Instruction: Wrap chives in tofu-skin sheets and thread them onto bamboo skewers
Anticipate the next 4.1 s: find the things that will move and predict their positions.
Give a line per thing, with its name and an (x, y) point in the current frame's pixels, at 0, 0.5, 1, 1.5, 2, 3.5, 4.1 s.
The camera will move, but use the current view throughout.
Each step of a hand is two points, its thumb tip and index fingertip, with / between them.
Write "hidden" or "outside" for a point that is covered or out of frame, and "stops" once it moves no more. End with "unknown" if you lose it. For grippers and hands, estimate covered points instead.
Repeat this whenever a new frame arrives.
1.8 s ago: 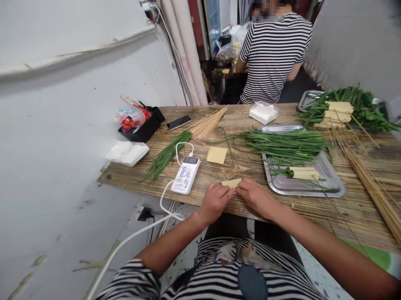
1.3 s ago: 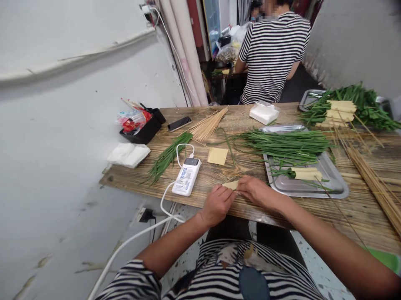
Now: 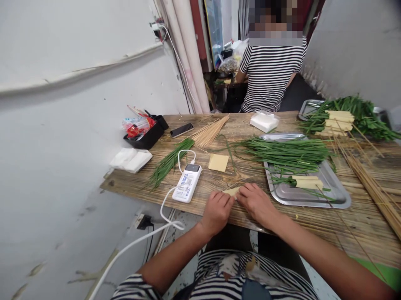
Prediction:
bamboo skewer with tofu-chive rolls: (308, 182) (308, 182) (308, 182) (308, 182) (308, 182) (240, 208) (241, 205)
left hand: (234, 202)/(235, 199) (233, 200)/(234, 199) (234, 199)/(232, 200) (232, 201)/(235, 195) (233, 195)/(235, 191) (235, 190)/(236, 194) (235, 190)/(236, 194)
right hand: (239, 199)/(239, 200) (238, 201)/(237, 205) (237, 196)/(238, 202) (237, 195)/(237, 199) (259, 192)/(258, 175) (282, 257)/(268, 238) (271, 247)/(260, 229)

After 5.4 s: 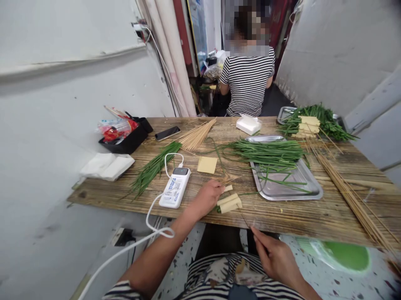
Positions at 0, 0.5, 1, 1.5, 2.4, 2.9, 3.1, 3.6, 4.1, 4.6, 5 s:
tofu-skin sheet with chive filling: (227, 189) (227, 188) (226, 189) (225, 188) (276, 173) (282, 172) stops
bamboo skewer with tofu-chive rolls: (230, 203) (229, 201) (229, 197) (227, 197) (279, 181) (285, 179) stops
left hand: (226, 190)/(226, 194) (226, 189)/(227, 194) (225, 189)/(228, 192) (222, 190)/(225, 185) unknown
right hand: (258, 239)/(249, 227) (256, 237)/(247, 224) (254, 232)/(245, 218) (251, 225)/(242, 215) (304, 209)/(293, 197) (315, 199)/(311, 194) (237, 185)/(237, 186) (209, 172)/(210, 174) (209, 170)/(208, 172) (208, 168)/(209, 172) (207, 171)/(208, 173)

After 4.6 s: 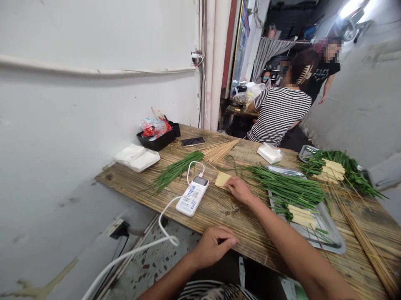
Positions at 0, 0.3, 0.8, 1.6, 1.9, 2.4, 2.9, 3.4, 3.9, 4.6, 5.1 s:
square tofu-skin sheet: (223, 180) (222, 180) (223, 179) (233, 199) (237, 209) (239, 213) stops
left hand: (237, 240)/(241, 246) (238, 239)/(240, 247) (238, 240)/(240, 248) (231, 234)/(236, 230) (237, 237)/(244, 223) (237, 236)/(243, 225) (236, 234)/(241, 224) (235, 235)/(241, 225) (235, 235)/(242, 224) (242, 240)/(250, 230) (242, 246)/(252, 239)

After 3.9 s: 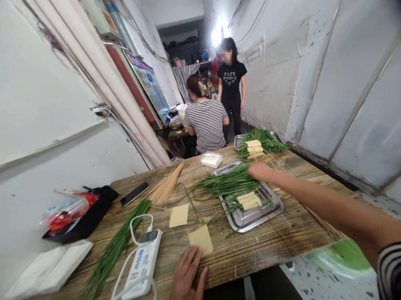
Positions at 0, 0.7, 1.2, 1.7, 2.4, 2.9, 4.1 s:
small bunch of chives: hidden hidden hidden hidden hidden (259, 148) outside
left hand: (202, 268)/(202, 251) (202, 273)/(203, 256) (202, 281)/(207, 264) (212, 263)/(221, 248) (217, 234)/(224, 219) (218, 218)/(225, 206) (246, 267)/(251, 235)
right hand: (255, 173)/(254, 175) (259, 175)/(261, 175) (253, 180)/(252, 174) (262, 177)/(260, 178) (262, 153)/(260, 155) (270, 151)/(270, 154) (240, 246)/(229, 231)

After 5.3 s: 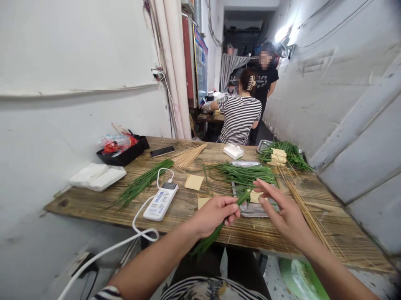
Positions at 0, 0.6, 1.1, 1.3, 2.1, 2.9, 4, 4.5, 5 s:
small bunch of chives: (221, 223) (225, 220) (234, 211) (236, 210) (235, 198) (238, 199) (221, 226) (229, 219) (231, 219)
left hand: (245, 206)/(240, 214) (248, 209)/(245, 216) (246, 214)/(239, 224) (240, 212)/(236, 223) (235, 199)/(236, 208) (240, 198)/(242, 210) (242, 212)/(237, 224) (243, 210)/(240, 218) (242, 209)/(240, 218)
right hand: (261, 200)/(256, 180) (260, 196)/(256, 195) (248, 214)/(239, 210) (250, 210)/(247, 212) (242, 198)/(245, 207) (243, 193)/(241, 196) (246, 213)/(250, 222) (250, 207)/(246, 210) (245, 200)/(247, 211)

